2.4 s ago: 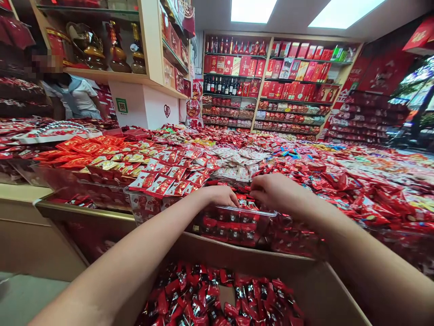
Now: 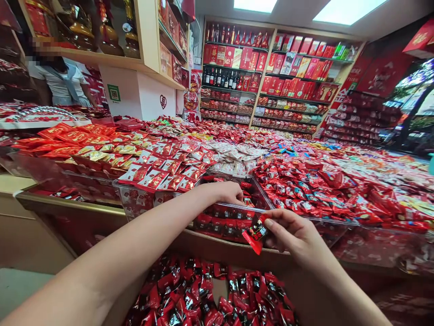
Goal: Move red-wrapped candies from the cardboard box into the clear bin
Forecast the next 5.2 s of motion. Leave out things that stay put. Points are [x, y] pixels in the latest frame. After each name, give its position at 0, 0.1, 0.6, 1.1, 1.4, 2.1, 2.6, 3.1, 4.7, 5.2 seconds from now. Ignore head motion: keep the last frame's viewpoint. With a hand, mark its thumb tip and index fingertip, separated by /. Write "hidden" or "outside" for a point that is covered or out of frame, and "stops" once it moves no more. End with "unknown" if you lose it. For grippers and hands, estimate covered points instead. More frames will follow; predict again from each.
red and black wrapped candy: [256, 233] [258, 226] [247, 198] [242, 195] [245, 197] hidden hidden hidden hidden hidden
left hand: [245, 208]/[240, 207] [245, 209]/[240, 208] [241, 208]/[237, 208] [239, 208]/[237, 207] [238, 208]/[237, 208] [240, 205]/[241, 203] [236, 203]/[239, 199] [220, 215]/[230, 210] [236, 207]/[238, 205] [238, 206]/[238, 207]
right hand: [265, 221]/[263, 220] [266, 214]/[263, 211] [254, 198]/[250, 200] [256, 201]/[250, 204] [258, 204]/[251, 204] [258, 213]/[254, 209] [248, 209]/[243, 209] [250, 210]/[246, 208] [253, 208]/[249, 203] [254, 199]/[251, 200]

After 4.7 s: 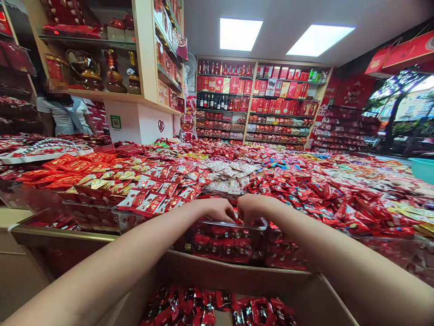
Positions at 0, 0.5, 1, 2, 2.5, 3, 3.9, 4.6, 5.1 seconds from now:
red and black wrapped candy: hidden hidden hidden hidden hidden hidden [241, 275] [253, 243] [202, 206]
left hand: [233, 226]/[236, 224] [235, 225]/[235, 226] [232, 226]/[235, 226] [239, 230]/[242, 229] [250, 217]/[239, 227] [237, 238]/[248, 234] [241, 267]/[246, 270] [238, 257]/[245, 271] [243, 318]/[259, 314]
right hand: [249, 226]/[246, 221] [249, 216]/[247, 218] [249, 218]/[243, 216] [250, 217]/[245, 216] outside unknown

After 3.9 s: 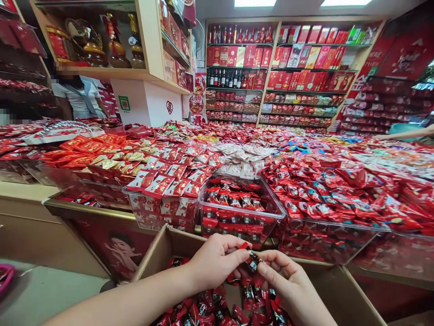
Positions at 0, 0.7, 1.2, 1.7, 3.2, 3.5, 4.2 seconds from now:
red and black wrapped candy: [252, 261] [267, 231] [210, 188] [209, 192] hidden hidden hidden
red and black wrapped candy: hidden hidden hidden hidden [238, 288] [252, 252] [273, 210]
left hand: [253, 253]/[258, 256] [250, 244]/[257, 257] [253, 301]/[270, 298] [241, 310]/[239, 314] [236, 312]/[235, 284] [257, 272]/[264, 268] [232, 223]/[242, 215]
right hand: [261, 264]/[257, 259] [277, 224]/[274, 217] [213, 188]/[212, 189] [213, 189]/[214, 191] unknown

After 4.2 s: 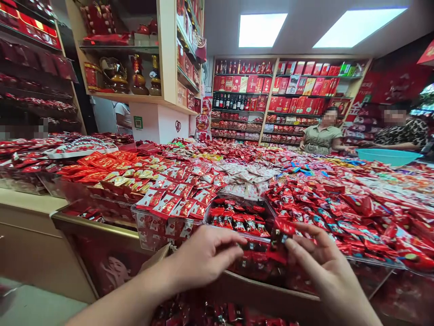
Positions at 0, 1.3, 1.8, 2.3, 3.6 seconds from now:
red and black wrapped candy: hidden hidden hidden [237, 325] [266, 283]
right hand: [284, 243]/[289, 227] [231, 263]/[228, 269] unknown

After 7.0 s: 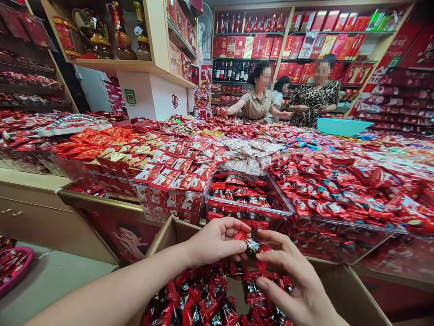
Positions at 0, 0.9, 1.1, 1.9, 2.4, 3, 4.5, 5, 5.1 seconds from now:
red and black wrapped candy: [252, 244] [247, 226] [255, 177] [231, 191] hidden hidden hidden hidden hidden
left hand: [253, 246]/[252, 234] [250, 257]/[249, 252] [249, 286]/[255, 281] [236, 289]/[245, 289] [235, 290]/[242, 288] [233, 289]/[241, 288] [230, 291]/[233, 289] [212, 307]/[215, 291] [211, 310]/[215, 292]
right hand: [264, 274]/[258, 257] [259, 217]/[259, 208] [258, 171]/[259, 167] [231, 191]/[229, 190] [235, 199]/[232, 197] [233, 201]/[230, 199] [223, 194]/[222, 196] unknown

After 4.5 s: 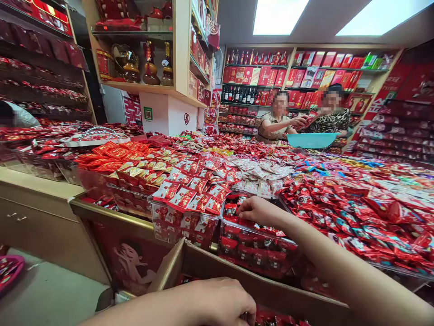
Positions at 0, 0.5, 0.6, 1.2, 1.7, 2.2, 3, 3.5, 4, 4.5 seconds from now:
red and black wrapped candy: hidden hidden [231, 322] [267, 305] [276, 287] [290, 265] hidden hidden hidden hidden
left hand: outside outside outside [267, 315]/[265, 301] [274, 284]/[274, 270] [275, 278]/[269, 274] [267, 314]/[280, 305] outside outside outside/[241, 315]

